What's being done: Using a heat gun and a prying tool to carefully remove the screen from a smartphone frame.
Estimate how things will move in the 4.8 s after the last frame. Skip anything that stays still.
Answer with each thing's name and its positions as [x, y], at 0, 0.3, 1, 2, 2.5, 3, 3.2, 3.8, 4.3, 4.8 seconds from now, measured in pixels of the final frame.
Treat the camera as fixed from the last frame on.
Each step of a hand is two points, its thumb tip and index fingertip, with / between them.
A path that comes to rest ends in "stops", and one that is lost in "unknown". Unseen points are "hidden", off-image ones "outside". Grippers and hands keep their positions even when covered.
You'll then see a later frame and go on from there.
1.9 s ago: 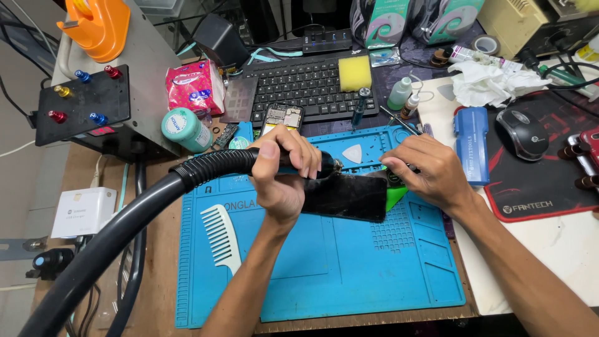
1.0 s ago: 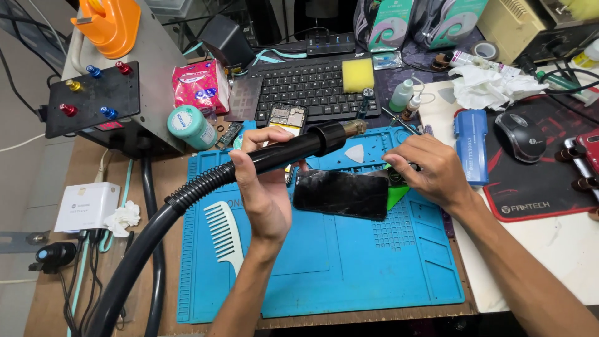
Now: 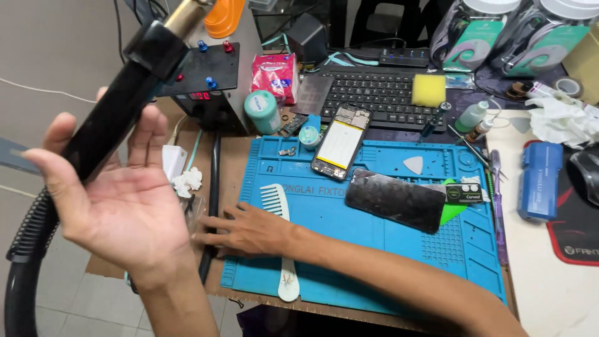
black heat gun with hose: [117, 108] [34, 111] [144, 90] [158, 92] [155, 87] [159, 93] [163, 100] stops
thin black-handled prying blade: [461, 193] [461, 193] [461, 193] [461, 193] [461, 193] [461, 193] [461, 193] [459, 192] [468, 190] [474, 193]
left hand: [37, 158]/[73, 119] outside [116, 108]/[126, 96] [146, 121]/[170, 119] [146, 101]/[158, 100] [151, 115]/[173, 117] [167, 128]/[191, 132] [352, 210]/[363, 164] [352, 211]/[357, 170] [344, 186]/[361, 158]
right hand: [219, 251]/[192, 237] [223, 256]/[214, 232] [248, 239]/[256, 210] [272, 254]/[269, 218] [270, 251]/[272, 219] [281, 255]/[284, 222] [311, 241]/[313, 213] [439, 179]/[445, 176] [452, 197]/[451, 191] [450, 192]/[445, 191]

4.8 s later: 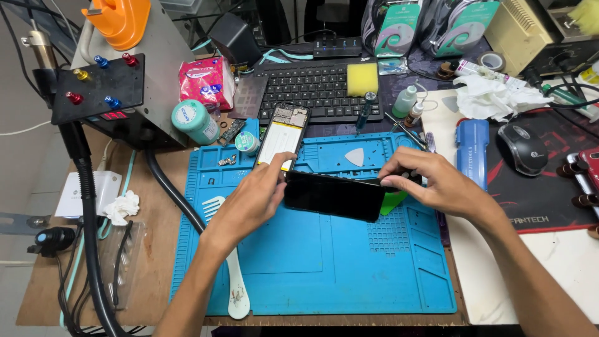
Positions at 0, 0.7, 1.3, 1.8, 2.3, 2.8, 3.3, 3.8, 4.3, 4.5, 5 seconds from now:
black smartphone screen in frame: [334, 196] [329, 168] [357, 165] [362, 165] [363, 168] [359, 167] [352, 173] [352, 169] [355, 181] stops
thin black-handled prying blade: [398, 182] [375, 178] [389, 167] [391, 165] [396, 161] [392, 164] [379, 167] [374, 179] [374, 180] [379, 178] [385, 171]
left hand: [280, 190]/[293, 159] [299, 151]/[318, 136] [331, 161]/[357, 131] [338, 165]/[365, 137] [338, 164]/[366, 134] [341, 173]/[353, 141] [340, 176]/[358, 143] [331, 176]/[351, 143] [333, 185]/[361, 162] stops
right hand: [381, 181]/[378, 181] [361, 180]/[357, 174] [378, 168]/[374, 162] [383, 164]/[378, 160] [394, 157]/[391, 155] [387, 161]/[385, 158] [375, 167]/[373, 160] [364, 180]/[356, 178] [362, 183]/[356, 179] [369, 180]/[363, 178] [387, 169]/[382, 167]

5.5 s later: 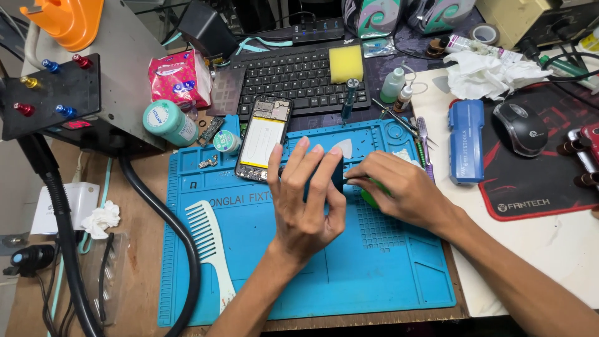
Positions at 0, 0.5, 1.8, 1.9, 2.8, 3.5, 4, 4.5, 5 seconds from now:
black smartphone screen in frame: [337, 174] [287, 181] [332, 158] [326, 161] [331, 166] [335, 161] [329, 146] [326, 181] [327, 188]
thin black-handled prying blade: [360, 179] [353, 197] [386, 173] [380, 174] [366, 175] [370, 175] [364, 154] [367, 171] [365, 173]
left hand: [325, 180]/[339, 151] [256, 145]/[232, 141] [292, 148]/[319, 149] [286, 147]/[309, 142] [313, 178]/[333, 158] [324, 173]/[334, 151] [324, 117]/[328, 96] [329, 122]/[324, 127] [326, 167]/[326, 150]
right hand: [355, 178]/[351, 177] [336, 200]/[334, 196] [367, 166]/[366, 164] [361, 170]/[359, 166] [349, 174]/[344, 169] [357, 173]/[357, 173] [359, 163]/[353, 142] [356, 167]/[354, 160] [352, 171]/[350, 163]

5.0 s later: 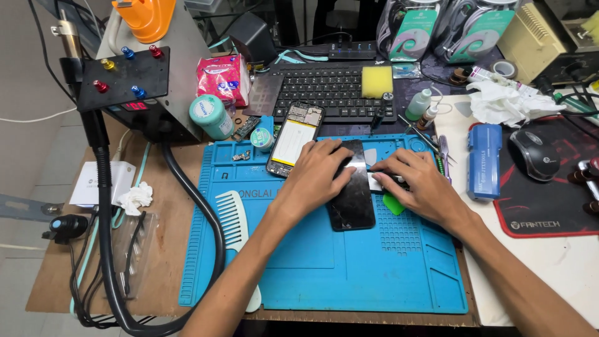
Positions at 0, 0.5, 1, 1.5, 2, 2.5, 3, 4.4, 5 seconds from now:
black heat gun with hose: [89, 112] [89, 112] [89, 112] [92, 106] [57, 96] [226, 130] [365, 128] [365, 146] [367, 147]
left hand: [352, 170]/[352, 156] [311, 168]/[323, 165] [99, 148]/[131, 132] [87, 140]/[111, 127] [33, 143]/[77, 104] [209, 112]/[215, 112] [386, 112]/[379, 116] [401, 117]/[377, 159] [407, 118]/[380, 161]
right hand: [375, 177]/[374, 170] [369, 182]/[368, 172] [314, 218]/[309, 213] [303, 233]/[301, 225] [349, 202]/[343, 195] [403, 154]/[395, 160] [408, 153]/[401, 159] [411, 156]/[400, 163] [412, 156]/[399, 162]

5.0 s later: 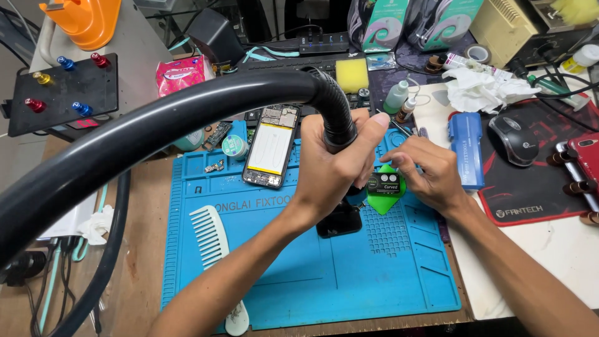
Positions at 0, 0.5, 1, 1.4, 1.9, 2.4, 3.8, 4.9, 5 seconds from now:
black heat gun with hose: [344, 154] [340, 151] [331, 145] [338, 152] [356, 162] [347, 157] [321, 130] [336, 148] [338, 149]
left hand: [386, 117]/[360, 167] [379, 113]/[353, 161] [369, 104]/[345, 155] [379, 112]/[354, 161] [397, 135]/[368, 174] [388, 124]/[363, 168] [376, 106]/[332, 149] [388, 125]/[353, 167] [391, 127]/[356, 169]

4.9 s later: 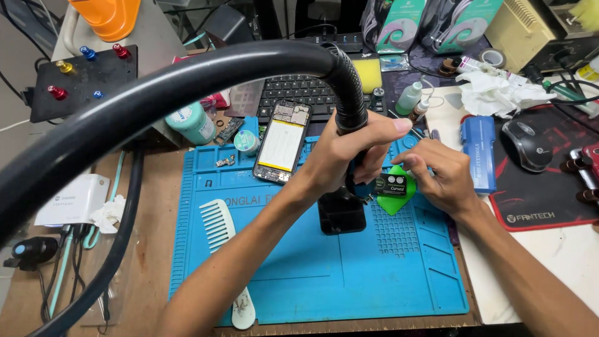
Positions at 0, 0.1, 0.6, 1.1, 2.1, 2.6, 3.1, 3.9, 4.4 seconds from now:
black heat gun with hose: [354, 145] [356, 146] [348, 140] [359, 148] [361, 148] [352, 143] [344, 134] [338, 130] [350, 139]
left hand: [406, 124]/[368, 166] [409, 126]/[371, 168] [401, 120]/[362, 161] [411, 129]/[372, 167] [412, 136]/[374, 171] [402, 127]/[365, 163] [395, 115]/[360, 158] [386, 107]/[354, 152] [398, 123]/[365, 162]
right hand: [408, 153]/[395, 165] [408, 154]/[394, 166] [405, 154]/[393, 164] [405, 154]/[395, 166] [407, 155]/[396, 168] [404, 153]/[393, 164] [398, 150]/[414, 165] [403, 153]/[409, 155] [406, 157]/[410, 157]

